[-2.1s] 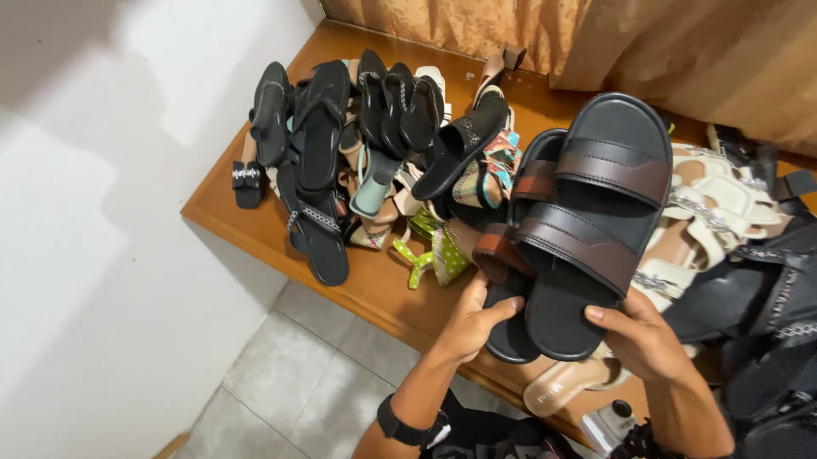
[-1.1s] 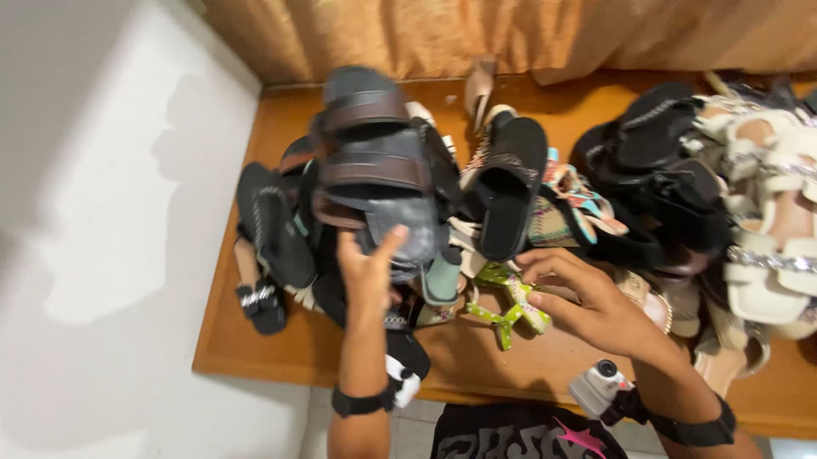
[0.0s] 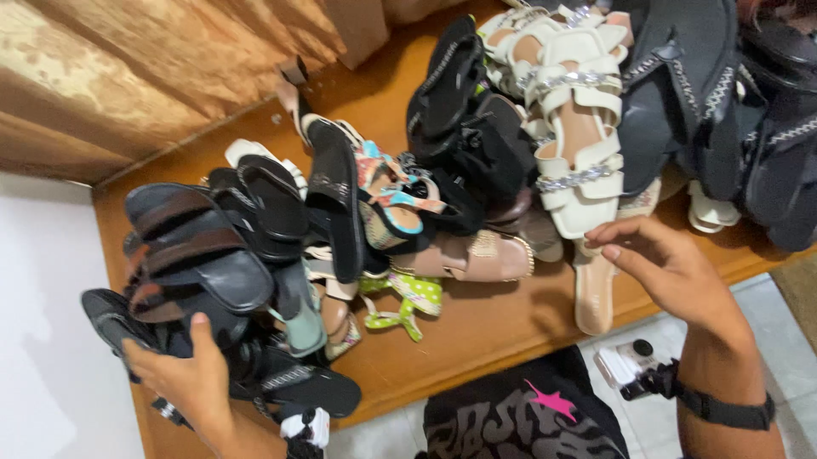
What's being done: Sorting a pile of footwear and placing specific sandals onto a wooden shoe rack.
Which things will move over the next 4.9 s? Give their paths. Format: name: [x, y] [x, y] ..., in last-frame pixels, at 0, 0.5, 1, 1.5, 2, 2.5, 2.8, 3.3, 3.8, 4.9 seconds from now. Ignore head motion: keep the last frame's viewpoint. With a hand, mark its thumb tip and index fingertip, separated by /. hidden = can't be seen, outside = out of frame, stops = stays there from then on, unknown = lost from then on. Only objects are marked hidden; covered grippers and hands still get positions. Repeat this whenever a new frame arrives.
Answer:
black flat with patterned bow: [495, 150] [495, 150] [495, 150] [488, 146] [509, 157] [605, 120] [522, 172] [496, 191] [500, 189] [642, 340]
black flat with patterned bow: [449, 198] [449, 198] [449, 198] [425, 229] [413, 240] [481, 167] [476, 188] [466, 185] [468, 189] hidden
left hand: [206, 322]/[139, 342] [433, 219]/[419, 202] [490, 214]/[464, 202] [435, 247]/[415, 243] [381, 340]/[356, 334] [495, 266]/[494, 250] [501, 252]/[490, 233] [460, 208]/[468, 216] [478, 209]/[479, 215] [543, 278]/[567, 279]
right hand: [609, 256]/[601, 245] [742, 164]/[736, 157] [645, 190]/[642, 185] [501, 204]/[485, 155] [506, 190]/[508, 153] [603, 203]/[650, 176] [523, 245]/[545, 221] [489, 257]/[502, 230] [502, 266]/[513, 218] [760, 422]/[764, 385]

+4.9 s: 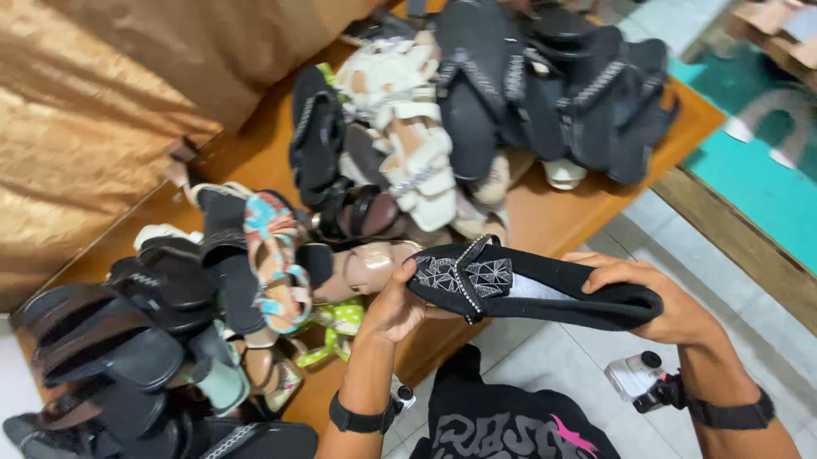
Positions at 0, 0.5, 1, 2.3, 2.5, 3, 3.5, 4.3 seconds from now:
black flat with patterned bow: [530, 288] outside outside outside outside outside outside outside
left hand: [410, 260]/[443, 255] [732, 333]/[747, 317] outside outside outside outside outside outside
right hand: [603, 322]/[590, 290] outside outside outside outside outside outside outside

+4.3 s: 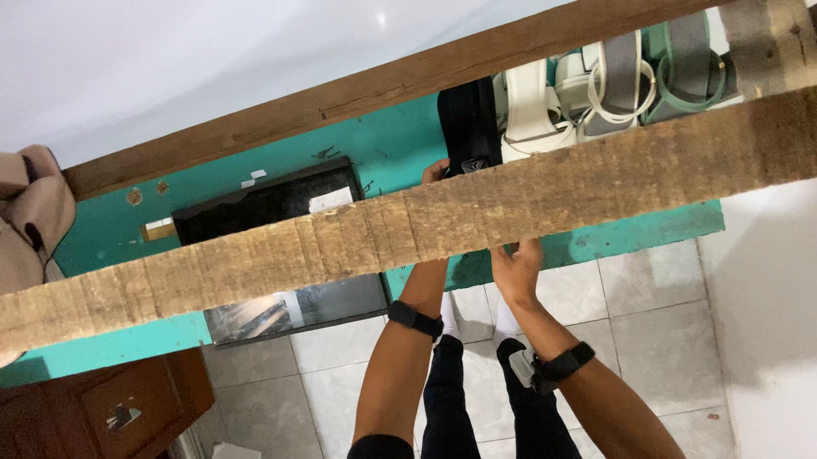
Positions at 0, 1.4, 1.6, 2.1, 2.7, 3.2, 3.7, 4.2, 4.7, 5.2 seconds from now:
left hand: [455, 186]/[449, 168] outside outside outside outside outside outside outside outside outside
right hand: [493, 232]/[506, 218] outside outside outside outside outside outside outside outside outside

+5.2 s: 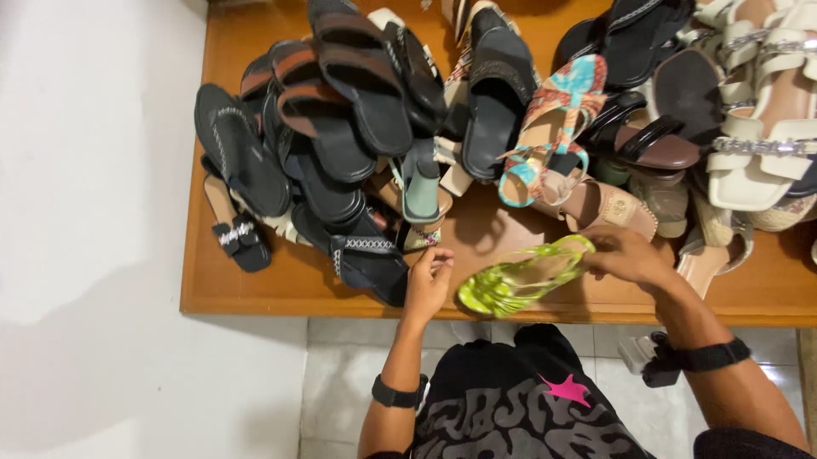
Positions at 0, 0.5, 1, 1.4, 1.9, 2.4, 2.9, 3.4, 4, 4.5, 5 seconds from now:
turquoise floral wedge sandal: [553, 130] [553, 130] [560, 112] [566, 113] [568, 110] [572, 110] [570, 110] [578, 120] [709, 124] [711, 104] [575, 69]
turquoise floral wedge sandal: [423, 236] [423, 236] [423, 234] [435, 229] [442, 228] [456, 226] [516, 238] [524, 207] [609, 119] [621, 131] [637, 84]
left hand: [450, 262]/[450, 257] [433, 270]/[419, 252] [440, 248]/[410, 241] [438, 233]/[415, 239] [443, 229]/[421, 237] [454, 220]/[445, 240] [503, 251]/[514, 256] [528, 278]/[474, 243] [591, 191]/[543, 167] [599, 208]/[567, 150] [509, 148]/[502, 138]
right hand: [581, 264]/[573, 242] [560, 180]/[580, 145] [506, 193]/[525, 117] [541, 189]/[545, 118] [545, 188]/[548, 119] [550, 186]/[554, 117] [551, 186]/[555, 116] [587, 186]/[588, 120] [708, 196]/[740, 113] [721, 186]/[748, 98] [564, 142]/[581, 64]

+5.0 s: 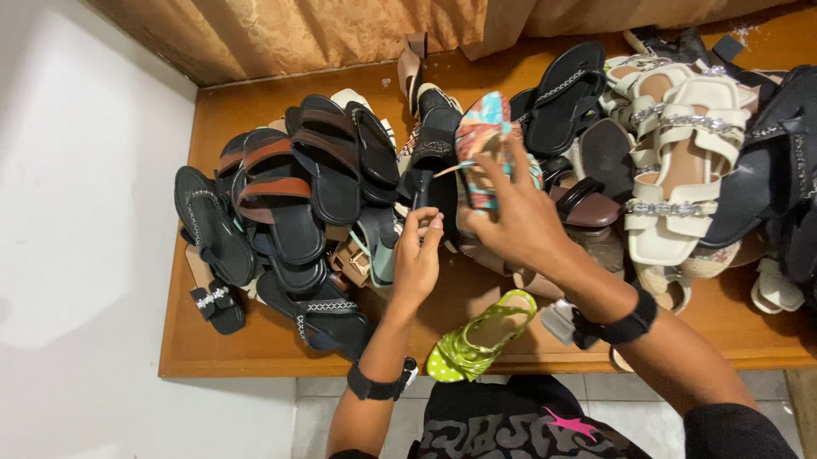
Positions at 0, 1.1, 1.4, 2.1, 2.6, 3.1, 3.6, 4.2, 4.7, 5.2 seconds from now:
turquoise floral wedge sandal: [488, 153] [455, 198] [453, 193] [475, 213] [641, 300] outside outside outside outside outside
turquoise floral wedge sandal: [526, 172] [511, 197] [535, 191] [530, 201] [747, 319] outside outside outside outside outside
left hand: [439, 223]/[435, 212] [454, 235]/[438, 215] [446, 230]/[438, 215] [487, 264]/[467, 231] [631, 367]/[588, 289] outside outside outside outside outside
right hand: [475, 221]/[479, 157] [507, 257]/[521, 206] [548, 243]/[562, 207] [522, 281]/[552, 233] [695, 425]/[776, 384] outside outside outside outside outside

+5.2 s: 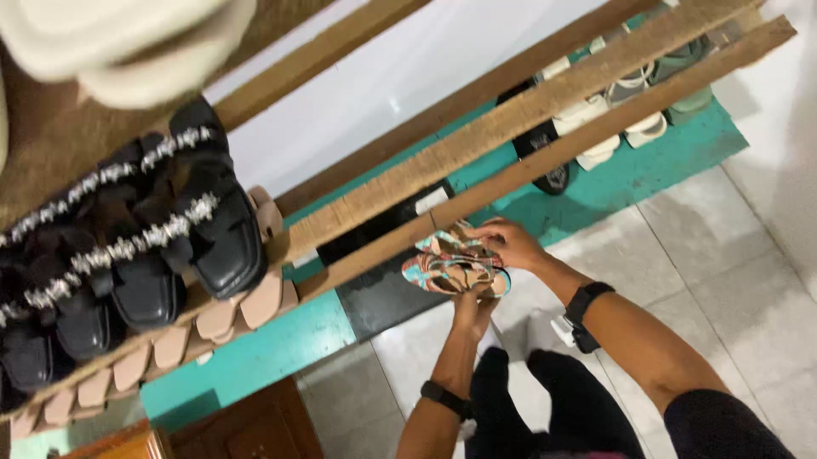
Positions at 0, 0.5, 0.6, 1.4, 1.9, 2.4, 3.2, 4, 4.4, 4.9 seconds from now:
turquoise floral wedge sandal: [454, 274] [499, 259] [499, 259] [495, 245] [505, 234] [499, 204] [488, 200] [470, 171] [463, 173] [481, 207]
turquoise floral wedge sandal: [460, 241] [506, 228] [506, 228] [527, 265] [546, 240] [547, 192] [532, 187] [516, 149] [505, 151] [518, 189]
left hand: [487, 283]/[483, 272] [479, 278]/[473, 280] [467, 259]/[455, 259] [478, 261]/[474, 248] [509, 261]/[493, 251] [504, 228]/[503, 223] [505, 230]/[491, 227] [502, 230]/[496, 227] [498, 231]/[493, 228] [498, 282]/[476, 263]
right hand: [483, 244]/[473, 234] [570, 240]/[570, 236] [558, 280]/[557, 275] [522, 279]/[526, 266] [553, 244]/[557, 228] [542, 219]/[561, 199] [531, 236]/[552, 200] [532, 226]/[547, 201] [534, 239]/[540, 208] [532, 289]/[530, 257]

